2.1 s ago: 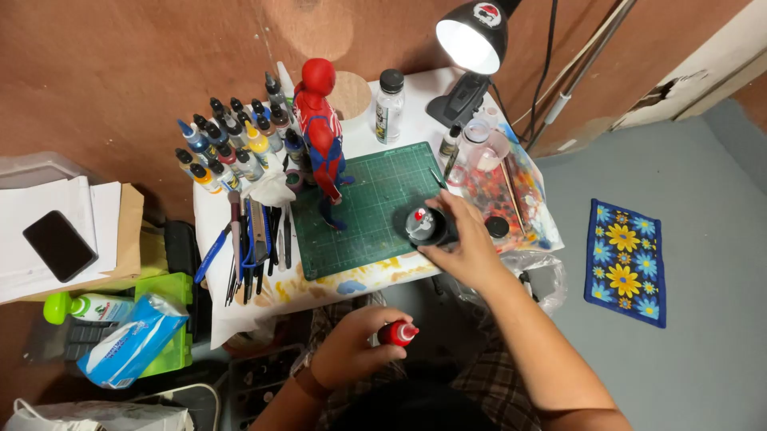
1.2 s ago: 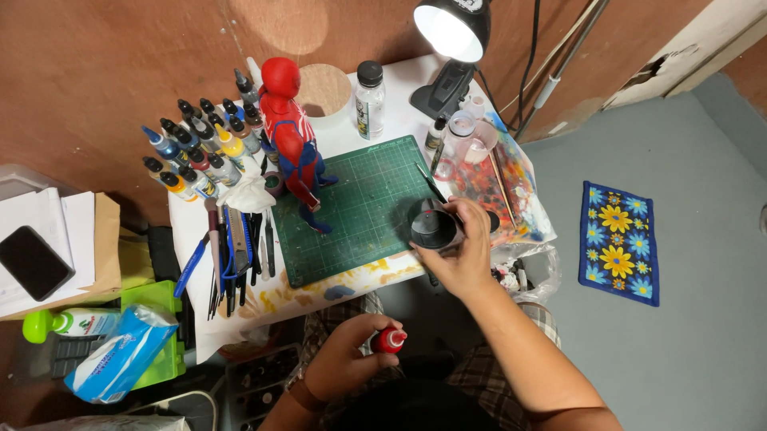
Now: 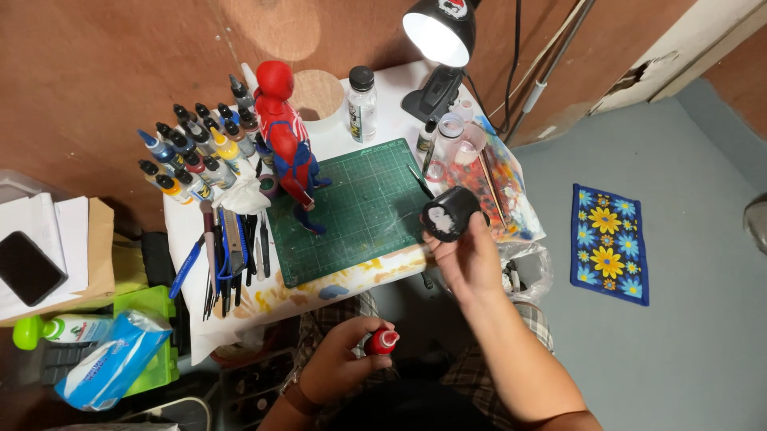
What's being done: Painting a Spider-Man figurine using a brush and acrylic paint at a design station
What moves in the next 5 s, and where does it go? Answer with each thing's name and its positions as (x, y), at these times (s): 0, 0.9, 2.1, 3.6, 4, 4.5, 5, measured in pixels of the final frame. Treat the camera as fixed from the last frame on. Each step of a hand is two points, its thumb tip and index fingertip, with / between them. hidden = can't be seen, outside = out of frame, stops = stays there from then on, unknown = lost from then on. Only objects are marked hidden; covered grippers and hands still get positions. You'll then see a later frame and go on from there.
small black mixing cup: (449, 214) (446, 233) (411, 214) stops
red paint bottle: (379, 342) (378, 347) (372, 316) (405, 291) (382, 225) (381, 201) (384, 197)
small red bottle cap: (392, 338) (391, 341) (383, 310) (436, 280) (487, 236) (503, 239) (505, 239)
left hand: (391, 361)/(390, 331) (389, 366)/(391, 335) (385, 334)/(384, 301) (416, 305)/(416, 270) (386, 235)/(382, 207) (368, 214)/(376, 190) (361, 206)/(378, 183)
right hand: (475, 215)/(451, 196) (433, 251)/(486, 209) (407, 242)/(421, 179) (433, 285)/(437, 279) (480, 241)/(480, 228) (495, 242)/(498, 230) (497, 242)/(501, 229)

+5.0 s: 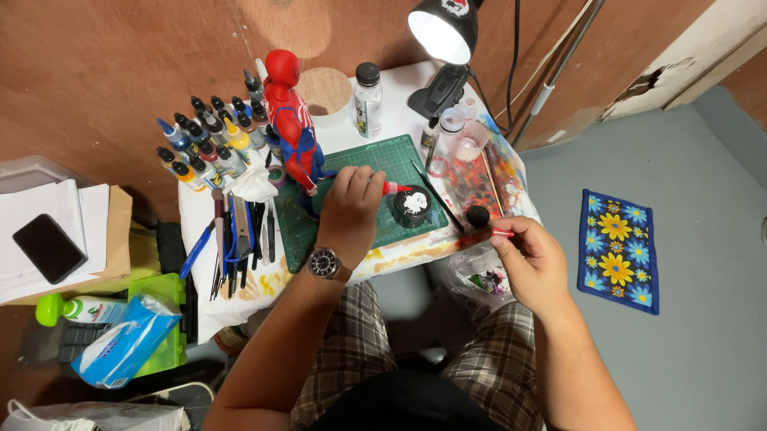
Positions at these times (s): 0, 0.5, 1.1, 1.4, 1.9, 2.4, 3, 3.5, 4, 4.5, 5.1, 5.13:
red paint bottle: (387, 189) (388, 188) (384, 189) (380, 191) (392, 223) (391, 285) (237, 270) (188, 200) (192, 206) stops
small red bottle cap: (502, 232) (502, 233) (491, 230) (458, 209) (424, 219) (419, 279) (279, 226) (176, 187) stops
black fine paintbrush: (439, 199) (439, 199) (439, 199) (439, 199) (439, 199) (439, 199) (439, 199) (439, 194) (485, 234) (469, 188) (453, 190) (453, 190)
left hand: (365, 198)/(381, 175) (368, 194)/(383, 174) (366, 196)/(379, 177) (376, 202)/(379, 179) (389, 234)/(393, 207) (391, 298)/(392, 269) (259, 272)/(251, 270) (208, 211)/(186, 195) (191, 234)/(186, 249) (336, 268)/(340, 272) stops
right hand: (494, 234)/(498, 223) (494, 236)/(498, 224) (484, 234)/(487, 221) (453, 215)/(459, 203) (428, 222)/(429, 216) (426, 286)/(429, 276) (454, 211)/(457, 202) (455, 209)/(452, 191) (492, 239)/(487, 228) (483, 182)/(480, 184) (466, 183)/(464, 188) (465, 183)/(463, 188)

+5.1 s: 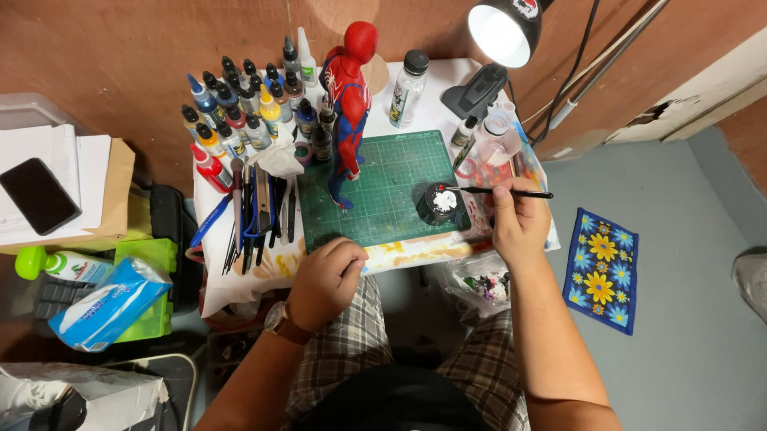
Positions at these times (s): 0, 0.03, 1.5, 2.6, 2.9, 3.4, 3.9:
Spider-Man figurine: (349, 113) (349, 113) (349, 113) (356, 107) (366, 125) (339, 164) (334, 161)
black fine paintbrush: (501, 192) (501, 191) (500, 193) (557, 230) (532, 282) (443, 262) (415, 258)
left hand: (363, 259)/(366, 259) (363, 259)/(365, 259) (363, 261)/(363, 262) (346, 184)/(338, 173) (373, 241)/(360, 221) (347, 237)/(344, 227) (345, 229)/(339, 221)
right hand: (504, 186)/(500, 191) (504, 186)/(500, 191) (499, 189)/(496, 192) (544, 218)/(552, 214) (497, 266)/(506, 257) (414, 250)/(417, 247) (395, 250)/(400, 246)

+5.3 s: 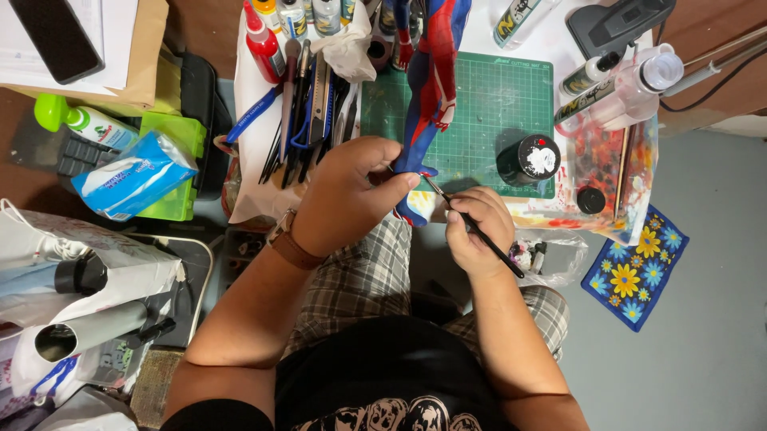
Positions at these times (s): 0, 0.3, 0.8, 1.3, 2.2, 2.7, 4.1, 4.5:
Spider-Man figurine: (431, 81) (432, 81) (432, 81) (430, 80) (429, 81) (430, 80) (414, 47) (413, 45)
black fine paintbrush: (475, 227) (475, 227) (475, 227) (475, 226) (479, 228) (480, 227) (618, 201) (493, 228)
left hand: (411, 171)/(401, 164) (413, 172)/(402, 166) (412, 173)/(402, 164) (411, 175)/(401, 164) (412, 173)/(399, 156) (412, 176)/(400, 157) (401, 152)/(396, 150) (400, 149)/(393, 146)
right hand: (450, 207)/(452, 203) (450, 206)/(452, 203) (450, 207)/(451, 203) (449, 206)/(451, 203) (455, 207)/(455, 206) (456, 205)/(455, 203) (599, 181)/(592, 173) (468, 207)/(475, 204)

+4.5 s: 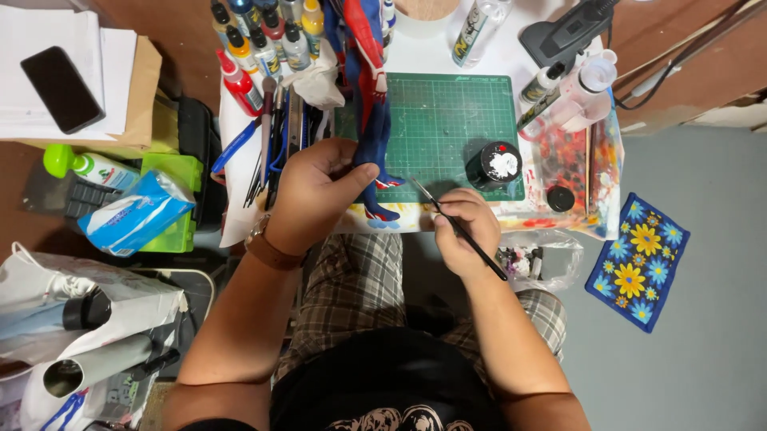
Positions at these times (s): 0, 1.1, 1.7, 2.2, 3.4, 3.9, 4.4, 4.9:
Spider-Man figurine: (368, 74) (364, 86) stops
black fine paintbrush: (463, 232) (440, 234) (439, 234) (440, 233) (444, 234) (443, 234) (443, 234) (456, 238)
right hand: (436, 214)/(444, 212) (415, 215)/(418, 215) (415, 215)/(417, 214) (415, 216)/(417, 216) (418, 214)/(421, 216) (417, 216)/(420, 217) (419, 214)/(420, 216) (433, 222)/(435, 220)

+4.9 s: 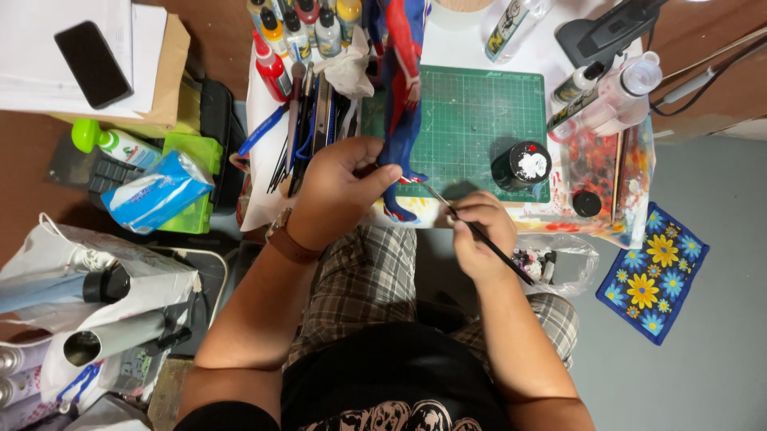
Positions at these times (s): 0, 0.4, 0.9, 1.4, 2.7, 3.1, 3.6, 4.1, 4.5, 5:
Spider-Man figurine: (401, 74) (406, 68) (394, 72) (380, 53) (466, 6) (460, 27) (444, 31) (417, 6) (499, 22) (510, 76)
black fine paintbrush: (479, 235) (599, 231) (609, 190) (613, 195) outside outside outside outside outside (763, 401)
left hand: (393, 167)/(388, 160) (407, 192)/(394, 172) (402, 190)/(412, 173) (395, 174)/(414, 157) (475, 175)/(504, 139) (487, 185)/(515, 157) (461, 167)/(478, 152) (453, 169)/(468, 153) (475, 221)/(495, 193) (488, 249)/(474, 249)
right hand: (457, 217)/(459, 216) (578, 209)/(590, 207) (579, 173)/(581, 166) (582, 176)/(582, 169) outside/(723, 430) outside (738, 418)/(759, 411) (731, 413)/(755, 410) (745, 391)/outside (718, 364)/(740, 361)

